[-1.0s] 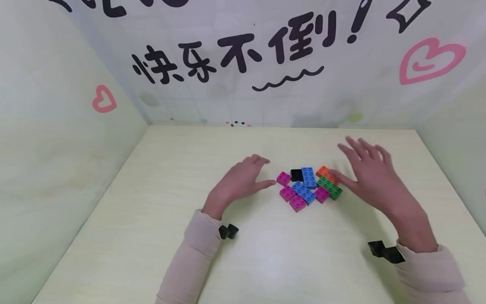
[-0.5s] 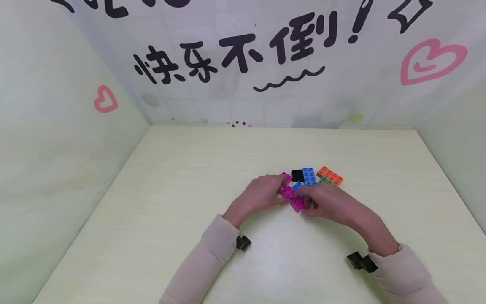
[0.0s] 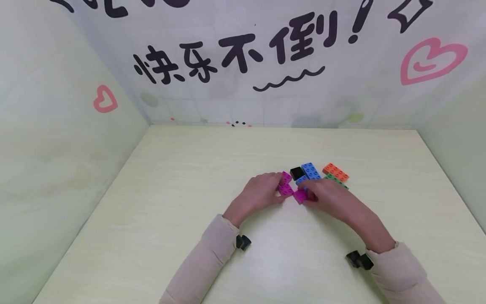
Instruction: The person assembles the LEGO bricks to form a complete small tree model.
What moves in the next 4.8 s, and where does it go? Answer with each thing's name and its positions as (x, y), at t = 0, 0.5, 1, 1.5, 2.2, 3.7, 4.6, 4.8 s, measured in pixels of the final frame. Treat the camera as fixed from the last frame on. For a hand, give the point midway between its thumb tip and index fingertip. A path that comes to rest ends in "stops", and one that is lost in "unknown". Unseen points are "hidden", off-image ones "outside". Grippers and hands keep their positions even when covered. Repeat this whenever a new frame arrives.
small magenta square brick: (301, 196) (299, 204) (298, 206) (300, 208) (299, 209) stops
small magenta square brick: (286, 191) (285, 189) (284, 190) (299, 201) stops
left hand: (284, 194) (283, 193) (284, 194) (297, 206) (298, 208) (300, 208) (282, 177) (285, 179)
right hand: (303, 200) (302, 208) (299, 211) (300, 210) (301, 210) stops

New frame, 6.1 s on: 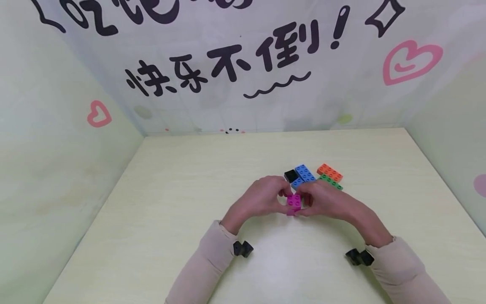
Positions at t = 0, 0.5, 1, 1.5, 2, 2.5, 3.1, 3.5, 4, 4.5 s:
long blue brick: (298, 183) (298, 183) (298, 183) (298, 183) (298, 183) (294, 184) (292, 187) (284, 175) (282, 194) (283, 196)
left hand: (294, 207) (293, 206) (292, 205) (293, 205) (293, 184) (296, 189) (301, 192) (288, 177) (287, 197) (287, 201)

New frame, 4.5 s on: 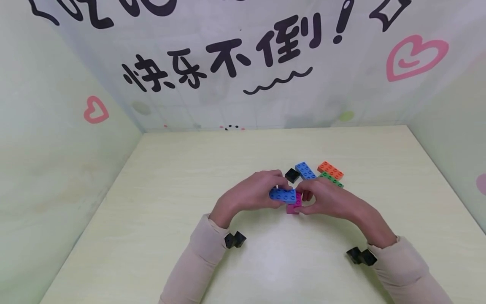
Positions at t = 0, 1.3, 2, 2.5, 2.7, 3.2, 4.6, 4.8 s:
long blue brick: (305, 171) (305, 171) (305, 171) (304, 172) (304, 170) (304, 166) (309, 197) (309, 197)
right hand: (297, 208) (297, 207) (297, 207) (313, 176) (309, 173) (307, 169) (310, 201) (309, 201)

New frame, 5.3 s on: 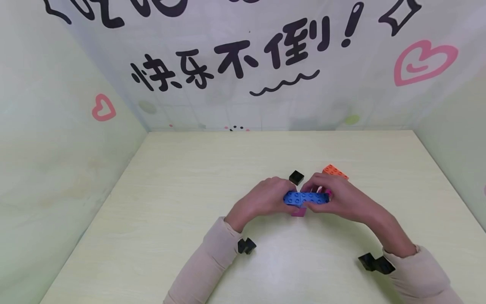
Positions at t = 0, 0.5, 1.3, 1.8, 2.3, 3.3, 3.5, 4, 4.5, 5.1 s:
long green brick: hidden hidden hidden hidden (334, 185) (310, 194) (302, 195) (300, 195) (296, 195) (296, 196)
left hand: (299, 208) (298, 209) (299, 210) (300, 209) (300, 208) (300, 208) (300, 208) (302, 193) (302, 193) (299, 201)
right hand: (307, 202) (307, 202) (309, 204) (315, 202) (348, 192) (321, 197) (315, 200) (311, 199) (308, 201) (312, 203)

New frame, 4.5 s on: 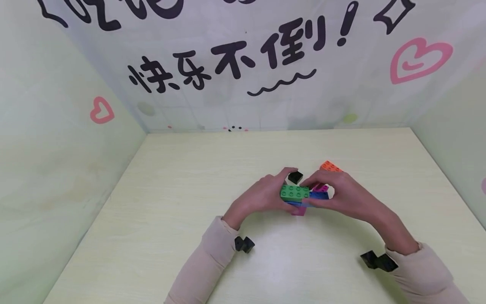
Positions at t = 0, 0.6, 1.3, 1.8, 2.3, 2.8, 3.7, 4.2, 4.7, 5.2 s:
small magenta square brick: (321, 188) (321, 188) (321, 188) (321, 188) (321, 188) (321, 188) (323, 173) (318, 191) stops
left hand: (301, 191) (298, 199) (295, 204) (294, 202) (300, 205) (303, 206) stops

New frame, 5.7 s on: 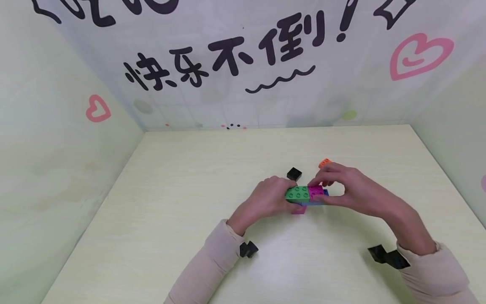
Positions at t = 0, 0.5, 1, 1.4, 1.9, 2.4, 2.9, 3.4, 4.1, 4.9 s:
small magenta square brick: (316, 192) (317, 192) (318, 194) (321, 190) (321, 189) (321, 189) (321, 189) (326, 187) stops
long orange brick: (325, 163) (325, 163) (325, 163) (325, 163) (325, 163) (331, 169) (321, 162) (308, 185) stops
left hand: (302, 206) (302, 207) (300, 204) (298, 195) stops
right hand: (317, 197) (317, 198) (317, 198) (321, 195) (339, 162) (339, 172) (332, 169) (319, 189) (316, 189) (313, 188)

